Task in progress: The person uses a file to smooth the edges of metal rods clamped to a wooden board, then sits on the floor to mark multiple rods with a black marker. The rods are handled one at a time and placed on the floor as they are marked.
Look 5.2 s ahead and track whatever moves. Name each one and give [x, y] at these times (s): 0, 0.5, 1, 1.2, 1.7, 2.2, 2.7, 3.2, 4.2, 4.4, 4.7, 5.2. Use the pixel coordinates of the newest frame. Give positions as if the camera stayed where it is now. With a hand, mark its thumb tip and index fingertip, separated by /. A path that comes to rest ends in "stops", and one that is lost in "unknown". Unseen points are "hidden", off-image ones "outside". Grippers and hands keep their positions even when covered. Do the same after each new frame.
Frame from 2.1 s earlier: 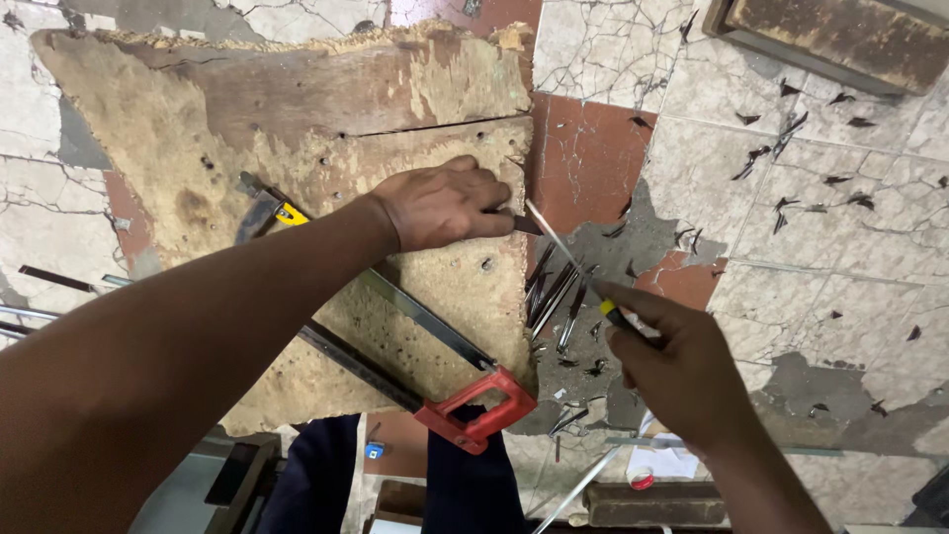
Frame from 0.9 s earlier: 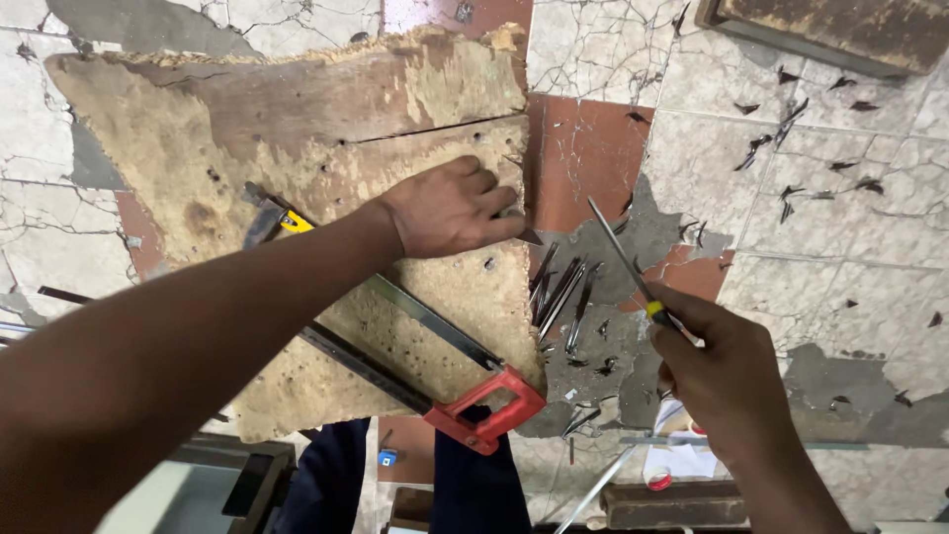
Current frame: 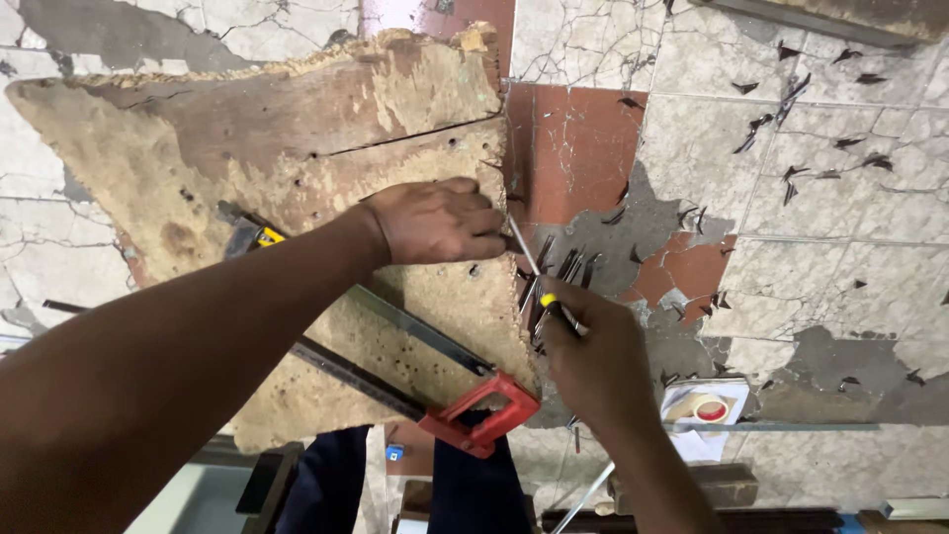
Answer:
flat file with yellow and black handle: [537, 274] [556, 266] [539, 244] [543, 246] [555, 266] [586, 308] [605, 342] [533, 292] [533, 297] [575, 254] [571, 275] [528, 235]
dark mitred metal strip: [452, 228] [455, 213] [456, 215] [459, 218] [453, 213] [451, 213] [449, 215] [443, 204] stops
left hand: [479, 233]/[505, 244] [475, 231]/[503, 232] [479, 226]/[505, 233] [488, 233]/[507, 235] [479, 228]/[504, 232] [472, 224]/[497, 215] [507, 221]/[501, 210] [493, 189]/[486, 194] [501, 203]/[486, 195] [494, 198]/[488, 192] [505, 205]/[487, 194] [505, 199]/[487, 195]
right hand: [555, 312]/[549, 277] [569, 303]/[560, 273] [551, 272]/[538, 247] [557, 276]/[543, 263] [576, 300]/[561, 278] [597, 357]/[595, 323] [592, 413]/[618, 358] [525, 356]/[539, 309] [527, 353]/[546, 294] [560, 333]/[573, 284] [558, 360]/[572, 313] [526, 312]/[531, 262]

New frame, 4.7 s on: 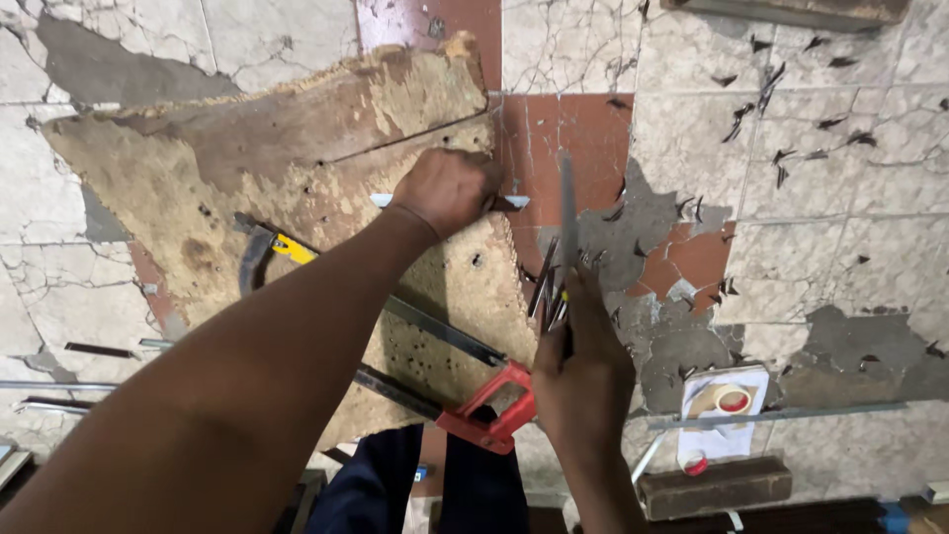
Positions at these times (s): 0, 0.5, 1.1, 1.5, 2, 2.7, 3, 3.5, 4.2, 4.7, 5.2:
flat file with yellow and black handle: [568, 252] [523, 218] [525, 225] [522, 208] [519, 230] [527, 221] [523, 210] [525, 249] [659, 427] outside hidden
dark mitred metal strip: [449, 202] [444, 203] [443, 201] [443, 199] [445, 203] [448, 201] [447, 200] [445, 202] [514, 261] outside hidden
left hand: [500, 198]/[483, 190] [500, 192]/[483, 190] [510, 207]/[483, 192] [509, 206]/[484, 190] [505, 201]/[487, 186] [488, 187]/[486, 185] [501, 197]/[487, 191] [508, 203]/[486, 190] [523, 226]/[528, 243] outside unknown
right hand: [564, 335]/[572, 288] [528, 292]/[529, 243] [529, 304]/[538, 244] [521, 287]/[526, 239] [510, 302]/[521, 242] [519, 289]/[531, 243] [521, 265]/[523, 218] [520, 306]/[532, 250] [643, 475]/[677, 432] outside unknown

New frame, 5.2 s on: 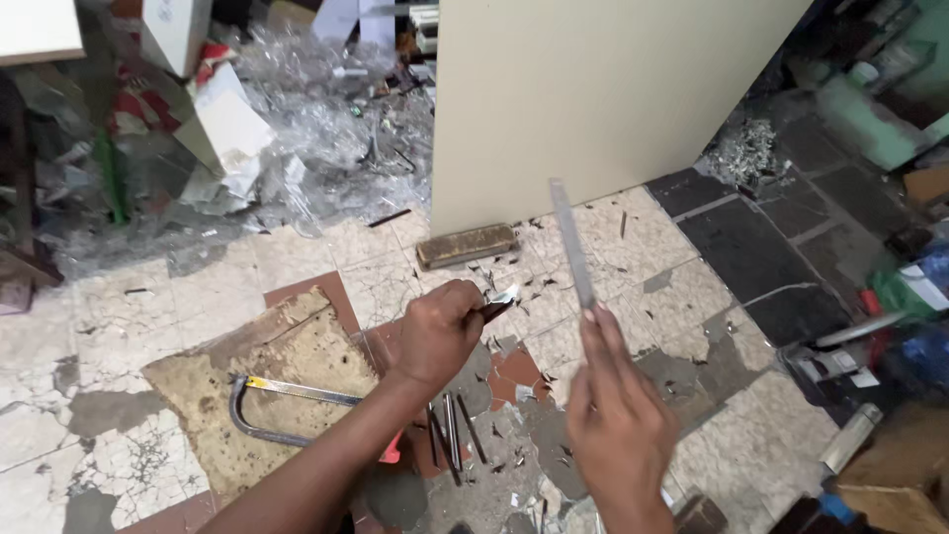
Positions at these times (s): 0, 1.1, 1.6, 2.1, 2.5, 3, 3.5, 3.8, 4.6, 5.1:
flat file with yellow and black handle: [581, 282] [655, 439] [666, 384] [667, 399] [668, 413] [670, 433] [631, 351] [598, 379] [637, 334] [675, 335]
dark mitred metal strip: [483, 310] [564, 369] [537, 392] [510, 384] [510, 375] [521, 364] [539, 383] [528, 347] [572, 349] [534, 349]
left hand: [475, 308]/[475, 305] [573, 327]/[582, 337] [573, 343]/[560, 350] [535, 326]/[523, 351] [535, 328]/[528, 341] [546, 315]/[539, 328] [542, 347]/[551, 361] [523, 338]/[530, 346] [561, 332]/[560, 338] [544, 307]/[549, 309]
right hand: [587, 371]/[592, 328] outside/[673, 494] [638, 443]/[663, 403] outside outside [672, 519]/[680, 480] [632, 433]/[639, 385] [602, 454]/[609, 398] [629, 409]/[644, 361] [652, 405]/[679, 363]

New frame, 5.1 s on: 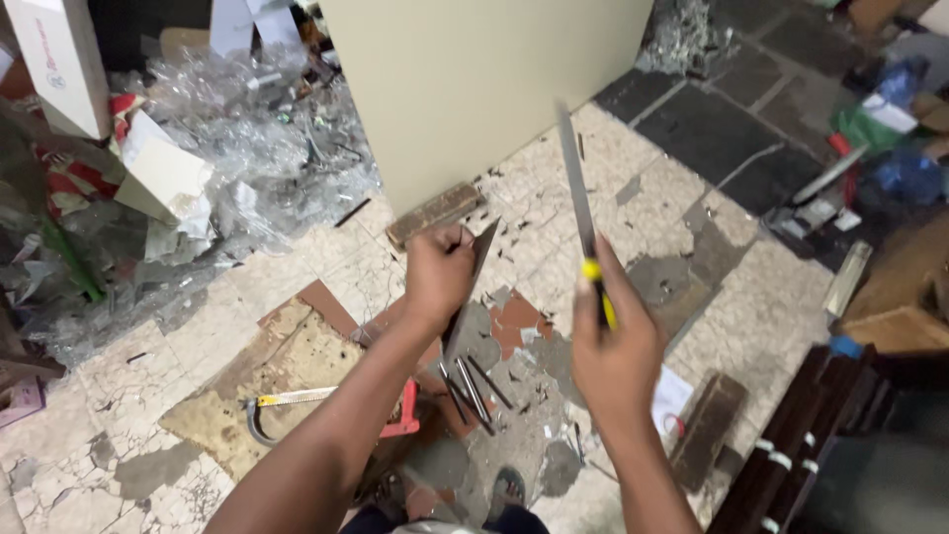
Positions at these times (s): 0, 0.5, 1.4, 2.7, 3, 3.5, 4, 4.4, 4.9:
flat file with yellow and black handle: [584, 225] [528, 322] [521, 301] [350, 301] [359, 297] [347, 312] [355, 313] [344, 316] [360, 322]
dark mitred metal strip: [470, 282] [455, 293] [405, 386] [319, 342] stops
left hand: [468, 241]/[472, 241] [456, 257]/[464, 266] [430, 359]/[432, 361] [333, 327]/[335, 324] [337, 333]/[340, 331] stops
right hand: [581, 296]/[595, 251] [553, 394]/[553, 337] [491, 369]/[504, 357] [348, 319]/[350, 320] [372, 302]/[372, 299] [361, 309]/[358, 313] [362, 311]/[360, 314] [354, 316]/[351, 318] [368, 322]/[366, 324]

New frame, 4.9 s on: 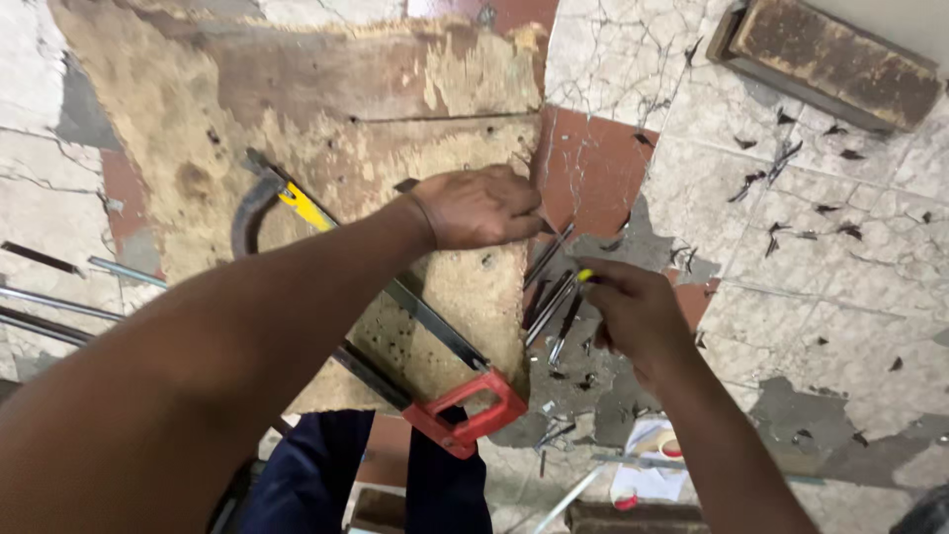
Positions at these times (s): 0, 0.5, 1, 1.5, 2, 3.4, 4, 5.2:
flat file with yellow and black handle: [572, 261] [599, 285] [497, 285] stops
dark mitred metal strip: [474, 206] [483, 211] [425, 241] outside hidden outside outside outside
left hand: [535, 232]/[538, 222] [532, 239]/[531, 219] [425, 218]/[414, 224] outside unknown
right hand: [585, 284]/[574, 262] [605, 314]/[605, 283] [489, 315]/[491, 266] [516, 461]/[523, 412] outside outside outside outside

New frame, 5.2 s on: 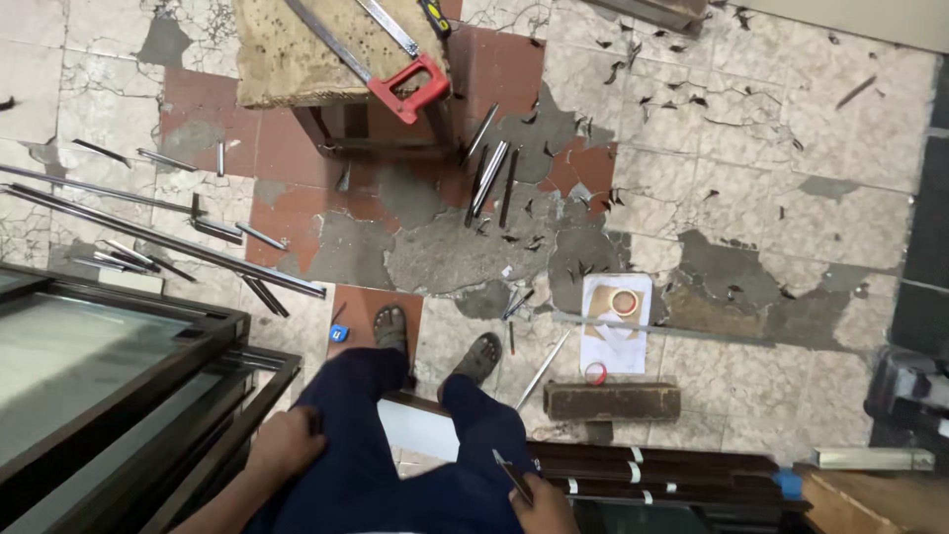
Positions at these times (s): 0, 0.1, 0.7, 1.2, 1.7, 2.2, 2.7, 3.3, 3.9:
dark mitred metal strip: [515, 481] [517, 487] [502, 311] [515, 198] [499, 226] [490, 269] [495, 283] [494, 281] [492, 269]
dark metal strip: [509, 188] [509, 188] [509, 188] [511, 184] [496, 204] [467, 253] stops
left hand: [321, 439]/[311, 423] [329, 459]/[322, 446] [417, 366]/[416, 366] [461, 233]/[462, 231] [471, 232]/[475, 214] [447, 246]/[457, 245] [440, 257]/[452, 252] [460, 258]/[459, 255] [458, 254]/[456, 252]
right hand: [516, 496]/[522, 492] [508, 492]/[515, 490] [492, 324]/[499, 332] [506, 200]/[514, 203] [490, 210]/[488, 208] [484, 272]/[493, 270] [473, 280]/[473, 270] [473, 274]/[469, 265] [474, 270]/[471, 261]

